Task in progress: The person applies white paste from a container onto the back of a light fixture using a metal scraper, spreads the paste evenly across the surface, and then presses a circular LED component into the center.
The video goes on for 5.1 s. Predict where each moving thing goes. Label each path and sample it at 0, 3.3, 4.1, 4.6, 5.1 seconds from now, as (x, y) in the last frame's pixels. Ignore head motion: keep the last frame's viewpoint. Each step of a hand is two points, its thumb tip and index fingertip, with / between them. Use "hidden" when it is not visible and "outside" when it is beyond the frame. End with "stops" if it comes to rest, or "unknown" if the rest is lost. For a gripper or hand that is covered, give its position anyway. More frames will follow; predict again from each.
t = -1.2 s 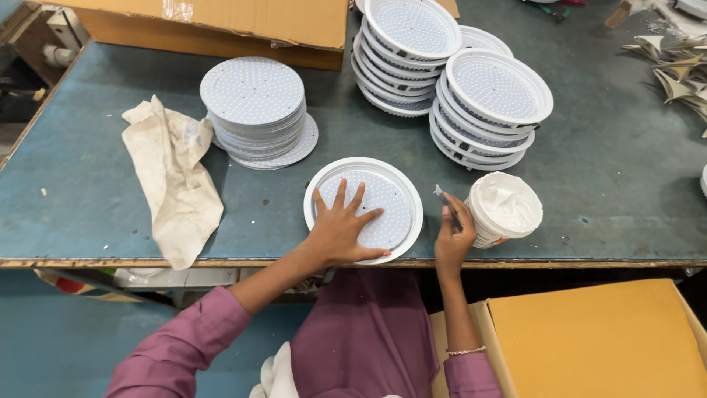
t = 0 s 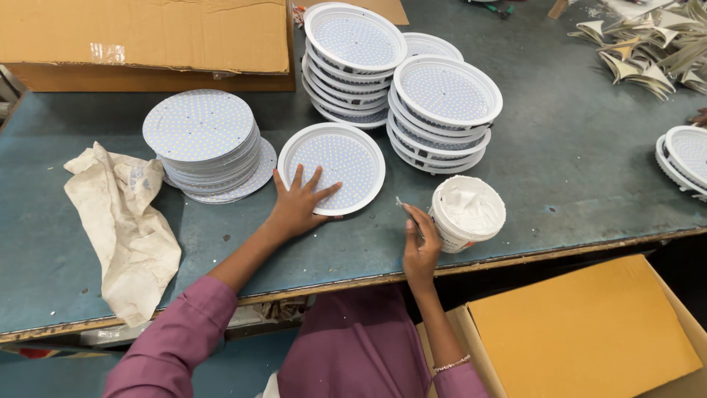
white round light fixture with LED board: (331, 168) (297, 217) stops
white round fixture housing with metal base: hidden hidden (322, 300) (317, 300) (295, 301)
flat metal scraper: (405, 210) (259, 312) (201, 315) (198, 310) (166, 326)
left hand: (339, 221)/(340, 185) (238, 330)/(244, 325) (219, 344)/(222, 325) (211, 339)/(218, 322) (188, 351)/(190, 335)

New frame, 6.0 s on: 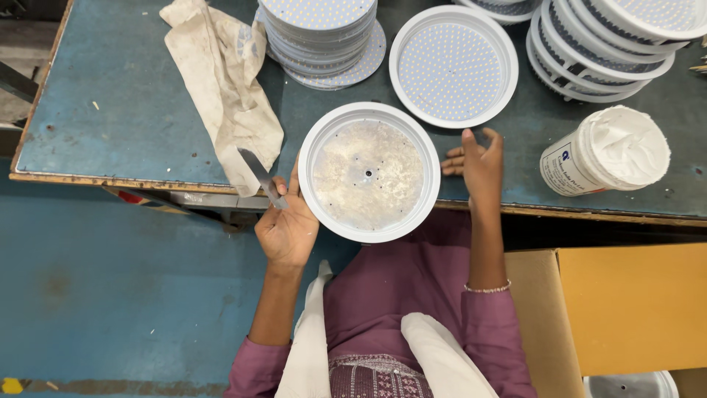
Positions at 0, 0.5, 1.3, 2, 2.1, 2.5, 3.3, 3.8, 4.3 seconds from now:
white round light fixture with LED board: (453, 66) (454, 65) outside outside stops
white round fixture housing with metal base: (369, 172) (367, 171) (370, 174) (368, 172) (373, 173) (452, 154) (460, 152) (447, 150) (448, 150)
flat metal scraper: (262, 178) (259, 174) (262, 175) (258, 174) (268, 173) (394, 118) (688, 126) (609, 131) (605, 123)
left hand: (280, 196)/(282, 191) (277, 189)/(279, 187) (278, 189)/(282, 187) (279, 192)/(280, 187) (284, 189)/(287, 185) (387, 141)/(393, 139) (412, 135)/(383, 115) (400, 134)/(388, 135) (400, 134)/(389, 135)
right hand: (464, 130)/(479, 130) (474, 110)/(487, 107) outside (496, 34)/(490, 41) (453, 126)/(455, 122) (505, 169)/(510, 158) outside/(690, 123) (612, 135)/(598, 130) (603, 144)/(593, 121)

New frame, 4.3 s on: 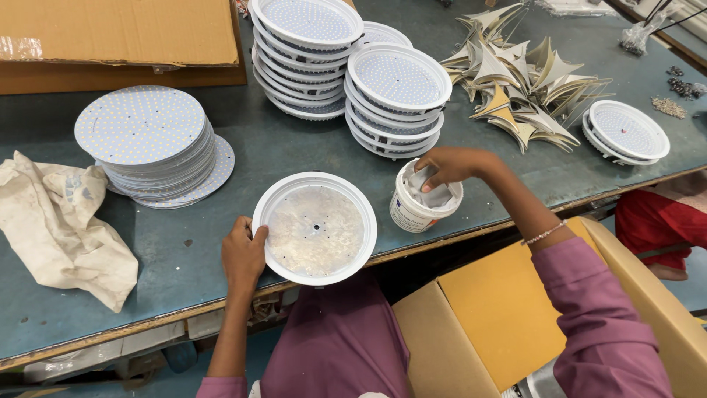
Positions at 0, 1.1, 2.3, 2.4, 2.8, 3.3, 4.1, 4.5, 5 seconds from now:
flat metal scraper: (423, 177) (441, 164) (326, 218) (334, 200) (331, 179) (292, 185) (318, 259) (341, 214) (344, 242)
left hand: (265, 227)/(257, 230) (262, 215)/(259, 232) (251, 210)/(257, 231) stops
right hand: (426, 193)/(416, 177) (437, 159)/(443, 149) (333, 221)/(333, 218) (338, 199)/(345, 204) (322, 176)/(332, 190) (291, 194)/(298, 195) (340, 256)/(304, 257) (353, 216)/(344, 211) (347, 247)/(347, 240)

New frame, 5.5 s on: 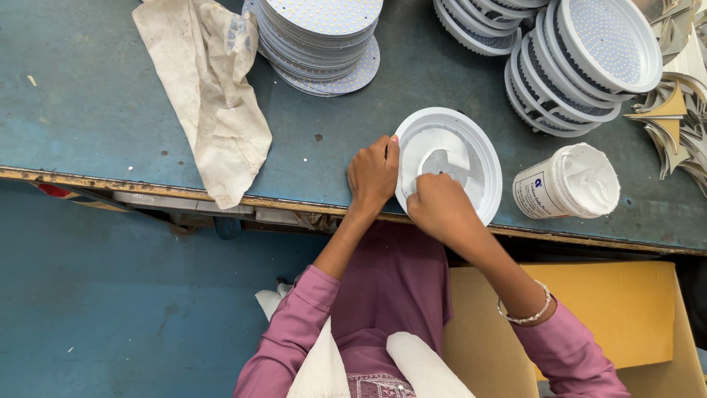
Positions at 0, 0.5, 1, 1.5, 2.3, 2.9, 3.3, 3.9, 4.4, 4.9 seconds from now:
flat metal scraper: (468, 187) (469, 170) (481, 163) (465, 187) (424, 132) (452, 120) (408, 151) (450, 150) (437, 210) (446, 173)
right hand: (419, 196)/(426, 200) (484, 179)/(469, 164) (479, 173)/(472, 161) (470, 192)/(471, 188) (425, 142)/(431, 143) (448, 135)/(452, 138) (422, 162)/(408, 149) (456, 160)/(445, 145) (452, 217)/(431, 198) (455, 181)/(440, 166)

